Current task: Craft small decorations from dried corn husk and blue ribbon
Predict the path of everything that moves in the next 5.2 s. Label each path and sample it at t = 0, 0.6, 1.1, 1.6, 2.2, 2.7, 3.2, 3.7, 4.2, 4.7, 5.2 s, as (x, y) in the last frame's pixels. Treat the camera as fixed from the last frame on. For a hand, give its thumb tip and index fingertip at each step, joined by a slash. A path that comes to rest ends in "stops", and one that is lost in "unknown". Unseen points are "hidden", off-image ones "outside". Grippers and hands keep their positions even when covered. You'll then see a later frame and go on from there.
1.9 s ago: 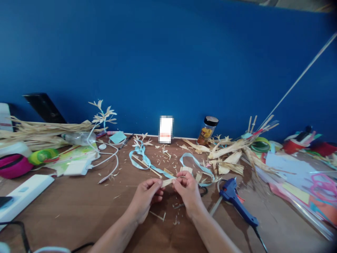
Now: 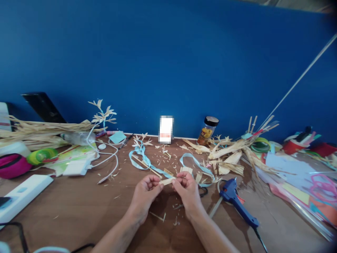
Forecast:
small dried corn husk strip: (167, 181) (169, 183) (168, 182) (168, 183) (168, 182) (168, 183) (165, 182) (164, 183) (162, 185) (164, 191) (165, 190)
left hand: (165, 183)/(161, 180) (166, 186)/(163, 173) (164, 183)/(162, 172) (167, 186)/(165, 178) (166, 185)/(164, 190) (164, 185)/(166, 188) (165, 183)/(164, 185) (165, 185)/(164, 186) (161, 180)/(161, 184) (164, 182)/(164, 180) (164, 182)/(164, 187)
right hand: (173, 179)/(178, 176) (168, 185)/(174, 176) (175, 177)/(177, 173) (173, 182)/(174, 175) (168, 185)/(173, 173) (176, 179)/(177, 173) (171, 181)/(171, 177) (166, 187)/(167, 184) (165, 189)/(167, 185) (166, 186)/(166, 188) (165, 188)/(167, 188)

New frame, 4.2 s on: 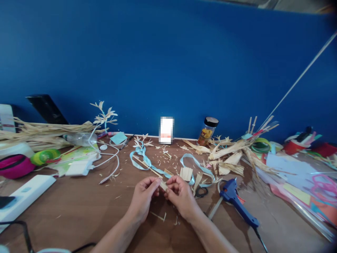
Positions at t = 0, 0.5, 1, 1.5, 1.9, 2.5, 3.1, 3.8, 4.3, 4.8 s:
small dried corn husk strip: (163, 185) (165, 191) (165, 190) (167, 195) (167, 196) (167, 197) (167, 197) (165, 196) (164, 190) (155, 181)
left hand: (162, 180)/(161, 184) (164, 182)/(165, 180) (165, 182)/(165, 187) (166, 186)/(166, 192) (166, 186)/(167, 193) (166, 186)/(165, 193) (166, 186)/(164, 194) (166, 185)/(162, 193) (164, 182)/(164, 187) (154, 175)/(154, 179)
right hand: (166, 189)/(168, 185) (167, 186)/(167, 188) (165, 188)/(167, 188) (168, 186)/(168, 187) (169, 186)/(169, 189) (169, 186)/(169, 190) (168, 186)/(169, 191) (168, 187)/(168, 192) (167, 185)/(167, 183) (168, 185)/(172, 184)

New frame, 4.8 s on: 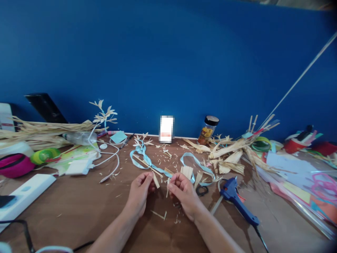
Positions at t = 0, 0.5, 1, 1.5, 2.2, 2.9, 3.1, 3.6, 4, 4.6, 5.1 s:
small dried corn husk strip: (155, 180) (164, 186) (166, 187) (163, 185) (165, 190) (165, 195) (166, 196) stops
left hand: (155, 174)/(155, 178) (161, 179)/(162, 182) (165, 182)/(165, 186) (163, 179)/(161, 184) (166, 183)/(165, 187) (168, 186)/(166, 189) (168, 187)/(165, 189) (168, 188)/(166, 190) (168, 187)/(165, 189) (168, 188)/(167, 187) (167, 188)/(166, 190)
right hand: (169, 184)/(173, 183) (168, 183)/(166, 184) (165, 185)/(167, 188) (176, 179)/(173, 179) (170, 181)/(167, 181) (170, 185)/(168, 190) (170, 186)/(168, 190) (171, 187)/(169, 191) stops

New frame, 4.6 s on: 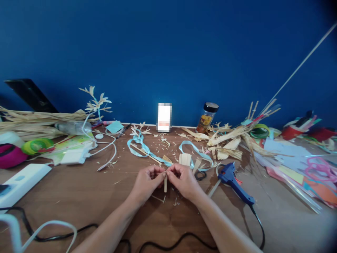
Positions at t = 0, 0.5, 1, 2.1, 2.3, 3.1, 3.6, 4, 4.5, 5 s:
small dried corn husk strip: (165, 183) (166, 183) (166, 184) (155, 166) (158, 166) (161, 169) (162, 170) (160, 171) (160, 170) (146, 163)
left hand: (167, 173)/(165, 173) (165, 174)/(165, 175) (166, 173)/(163, 178) (152, 160)/(152, 161) (156, 162)/(155, 162) (163, 170)/(162, 166) (162, 167)/(162, 169) (159, 166)/(156, 173) (160, 165)/(160, 170) (150, 159)/(149, 166)
right hand: (169, 172)/(167, 175) (169, 174)/(167, 177) (170, 176)/(169, 180) (169, 173)/(170, 180) (170, 172)/(167, 171) (165, 172)/(164, 177) (166, 172)/(166, 175) (165, 176)/(165, 179) (167, 178)/(167, 181) (171, 166)/(169, 166)

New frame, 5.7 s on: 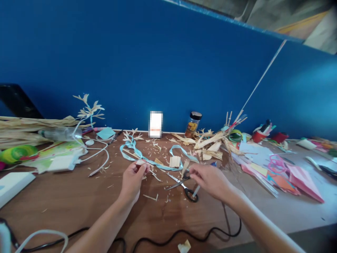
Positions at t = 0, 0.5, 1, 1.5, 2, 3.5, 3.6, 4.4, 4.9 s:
small dried corn husk strip: (141, 164) (136, 161) (137, 161) (147, 165) (150, 164) (148, 161) stops
black-handled scissors: (182, 183) (182, 183) (182, 182) (179, 163) (172, 165) (157, 177) stops
left hand: (148, 164)/(147, 162) (142, 162)/(140, 159) (142, 162)/(141, 159) (149, 163)/(151, 164) (154, 166)/(154, 164) (151, 166)/(148, 167) stops
right hand: (193, 175)/(191, 177) (191, 187)/(191, 190) (190, 188)/(185, 188) (177, 172)/(174, 170) (173, 173)/(171, 168) (156, 186)/(154, 185) stops

